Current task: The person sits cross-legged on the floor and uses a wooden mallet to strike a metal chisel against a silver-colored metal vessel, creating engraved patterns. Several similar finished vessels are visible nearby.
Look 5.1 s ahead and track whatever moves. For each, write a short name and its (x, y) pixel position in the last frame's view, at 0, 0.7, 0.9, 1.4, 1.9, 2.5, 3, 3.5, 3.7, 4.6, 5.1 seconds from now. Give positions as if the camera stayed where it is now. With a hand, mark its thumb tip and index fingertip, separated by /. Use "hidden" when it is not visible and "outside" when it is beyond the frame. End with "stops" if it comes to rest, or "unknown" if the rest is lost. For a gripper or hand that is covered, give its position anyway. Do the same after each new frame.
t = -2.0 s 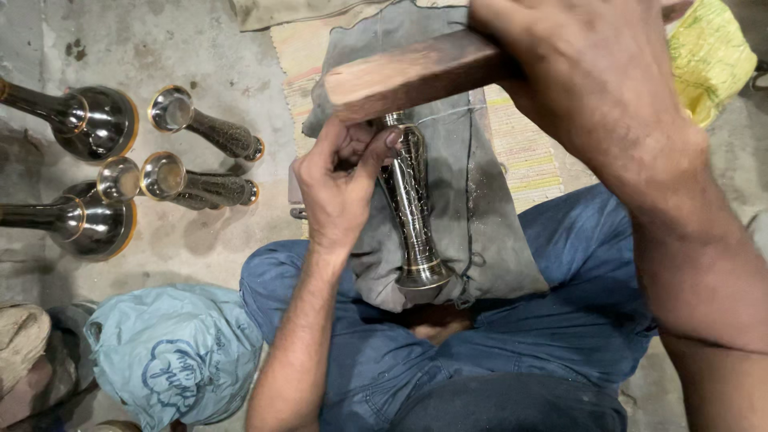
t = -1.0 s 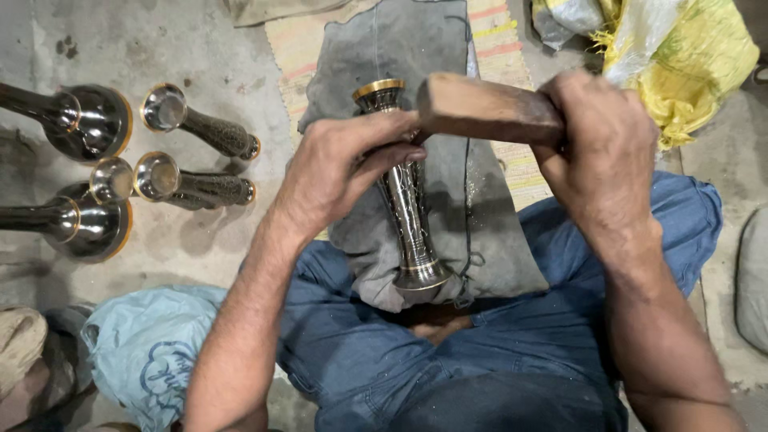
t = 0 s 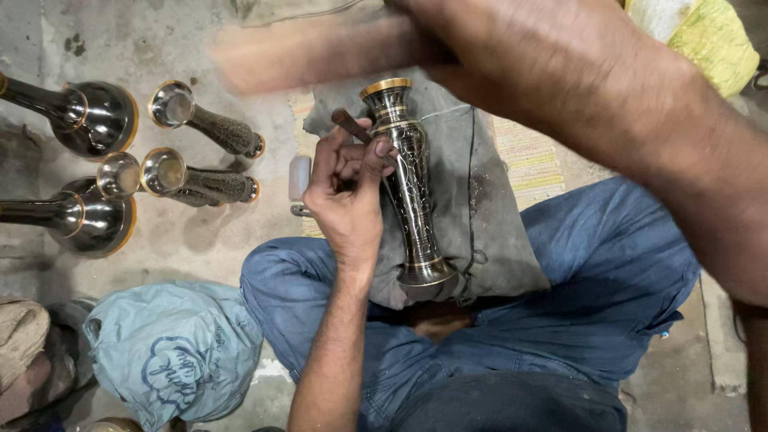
wooden block mallet: (465, 43) (505, 28) (511, 82) (558, 144) (582, 156) (572, 100) (482, 73) (363, 62) (382, 70) (588, 129) (539, 190)
metal engraving chisel: (359, 132) (393, 119) (403, 125) (446, 146) (451, 159) (429, 145) (380, 141) (353, 150) (361, 152) (437, 154) (440, 182)
left hand: (381, 147)/(362, 125) (404, 137)/(387, 104) (411, 140)/(395, 102) (442, 165)/(458, 126) (437, 176)/(457, 143) (420, 165)/(426, 130) (390, 155)/(384, 126) (373, 157)/(356, 143) (377, 155)/(356, 145) (430, 175)/(441, 136) (416, 186)/(450, 162)

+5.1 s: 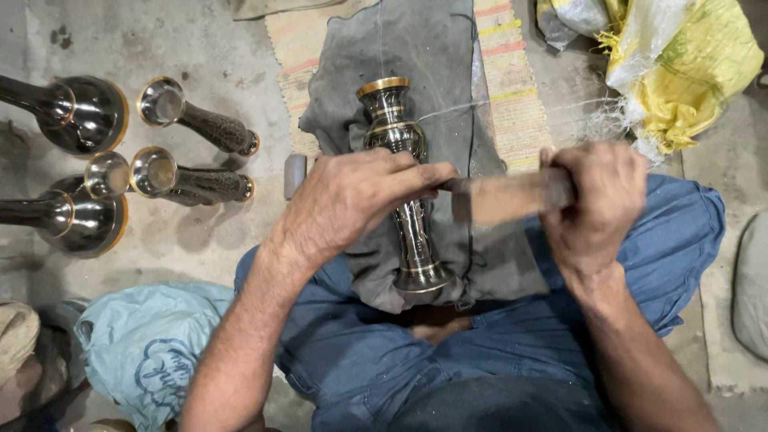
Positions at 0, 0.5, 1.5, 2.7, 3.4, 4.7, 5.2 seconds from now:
wooden block mallet: (540, 192) (509, 224) (447, 295) (554, 142) (497, 63) (490, 152) (521, 156)
metal engraving chisel: (439, 185) (403, 177) (389, 131) (460, 152) (384, 132) hidden hidden
left hand: (415, 188)/(450, 164) (392, 191)/(405, 162) (408, 162)/(397, 123) (450, 171)/(465, 138) (405, 149)/(390, 118) (391, 203)/(390, 202) (378, 189)/(356, 176)
right hand: (542, 157)/(559, 167) (504, 213)/(513, 192) (463, 297)/(451, 266) (527, 148)/(551, 137) (515, 96)/(524, 56) (505, 113)/(519, 113) (528, 132)/(543, 119)

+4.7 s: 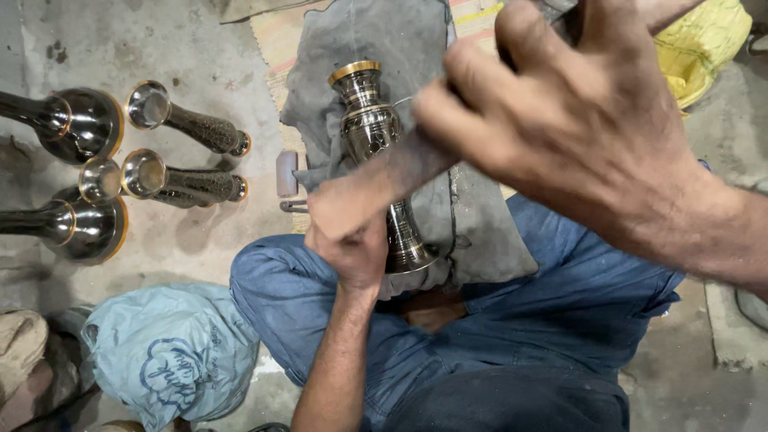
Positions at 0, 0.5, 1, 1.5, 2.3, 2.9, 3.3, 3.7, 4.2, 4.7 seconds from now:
wooden block mallet: (462, 130) (498, 134) (488, 116) (512, 165) (550, 87) (452, 37) (342, 45) (351, 114) (386, 103) (402, 66)
metal engraving chisel: hidden hidden (411, 118) (439, 167) (400, 130) (362, 124) (336, 159) (346, 187) (329, 192) (355, 149)
left hand: (376, 191)/(375, 190) (361, 177)/(338, 166) (412, 151)/(413, 103) (426, 181)/(447, 153) (398, 158)/(397, 110) (375, 146)/(354, 118) (360, 160)/(335, 156) (368, 184)/(347, 190) (344, 189)/(324, 192) (379, 153)/(346, 133)
right hand: (475, 89)/(488, 88) (503, 109)/(515, 94) (485, 139)/(500, 103) (504, 110)/(524, 126) (518, 98)/(543, 83) (472, 51)/(470, 15) (411, 24)/outside (373, 83)/(361, 57) (399, 143)/(405, 70) (398, 113)/(406, 56)

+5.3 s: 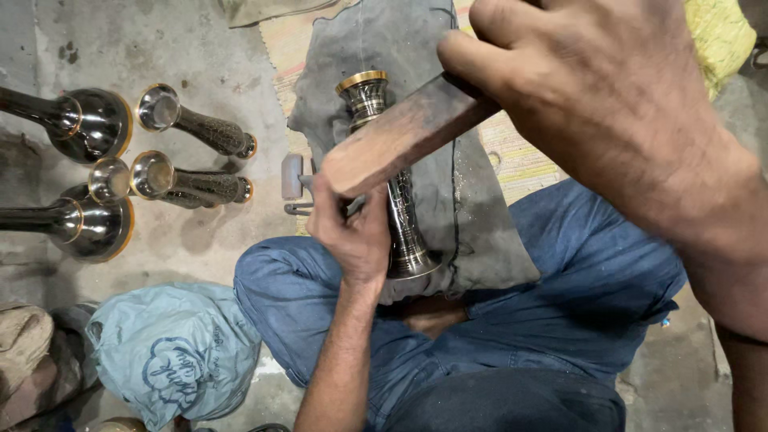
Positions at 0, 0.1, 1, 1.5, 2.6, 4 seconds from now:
wooden block mallet: (462, 102) (453, 84) (529, 87) (580, 124) (435, 68) (381, 35)
metal engraving chisel: (360, 156) (360, 156) (422, 121) (442, 151) (360, 151) (355, 138)
left hand: (377, 172)/(345, 158) (382, 163)/(358, 157) (421, 150)/(422, 114) (429, 170)/(451, 133) (374, 160)/(346, 142) (379, 150)/(351, 138)
right hand: (475, 72)/(489, 59) (472, 59)/(491, 54) (502, 124)/(536, 97) (527, 132)/(546, 129) (463, 49)/(445, 16) (436, 29)/(438, 14)

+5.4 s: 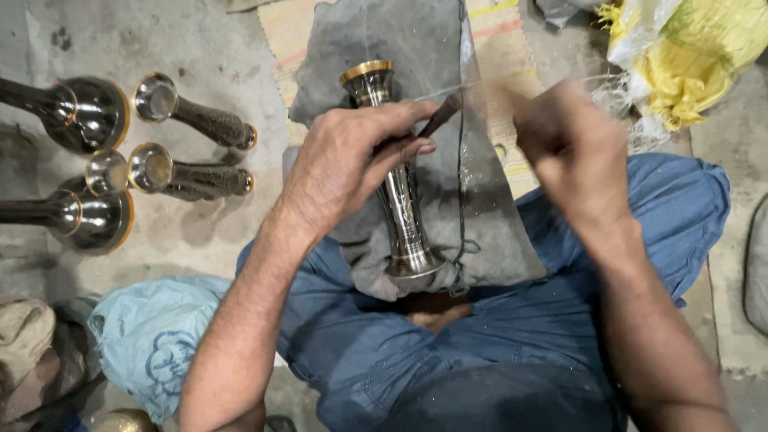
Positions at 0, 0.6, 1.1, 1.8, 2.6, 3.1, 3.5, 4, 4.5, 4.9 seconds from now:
wooden block mallet: (528, 108) (577, 118) (583, 127) (536, 58) (371, 39) (405, 31) (431, 24) (464, 15) (546, 80) (536, 106)
metal engraving chisel: (433, 124) (436, 138) (438, 151) (401, 124) (345, 141) (344, 135) (355, 125) (388, 102) (422, 115) (434, 125)
left hand: (423, 152)/(425, 108) (423, 160)/(447, 117) (423, 171)/(448, 135) (396, 149)/(395, 105) (367, 149)/(347, 133) (361, 135)/(343, 137) (372, 131)/(347, 114) (398, 126)/(381, 88) (419, 146)/(420, 98) (428, 149)/(438, 105)
right hand: (520, 126)/(547, 103) (541, 123)/(576, 112) (549, 131)/(584, 120) (517, 96)/(542, 72) (443, 36)/(440, 8) unknown

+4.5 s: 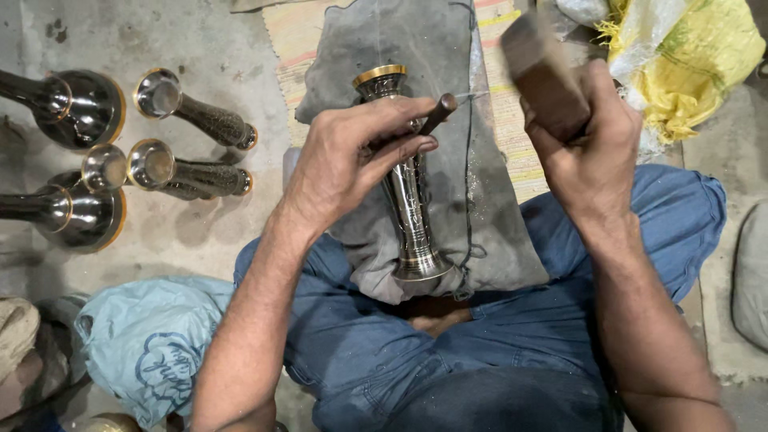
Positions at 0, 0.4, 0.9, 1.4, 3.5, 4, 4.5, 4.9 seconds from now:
wooden block mallet: (552, 90) (542, 115) (555, 117) (553, 150) hidden hidden (431, 13) (449, 25)
metal engraving chisel: (433, 120) (445, 130) (424, 124) (435, 154) (351, 132) (350, 126) (368, 102) (377, 103)
left hand: (429, 150)/(433, 102) (438, 153)/(449, 110) (418, 147)/(431, 108) (419, 168)/(446, 136) (368, 130)/(345, 126) (373, 128)/(353, 126) (388, 120)/(372, 94) (397, 121)/(367, 92)
right hand: (531, 114)/(563, 95) (536, 120)/(564, 103) (538, 123)/(567, 108) (546, 123)/(568, 125) unknown

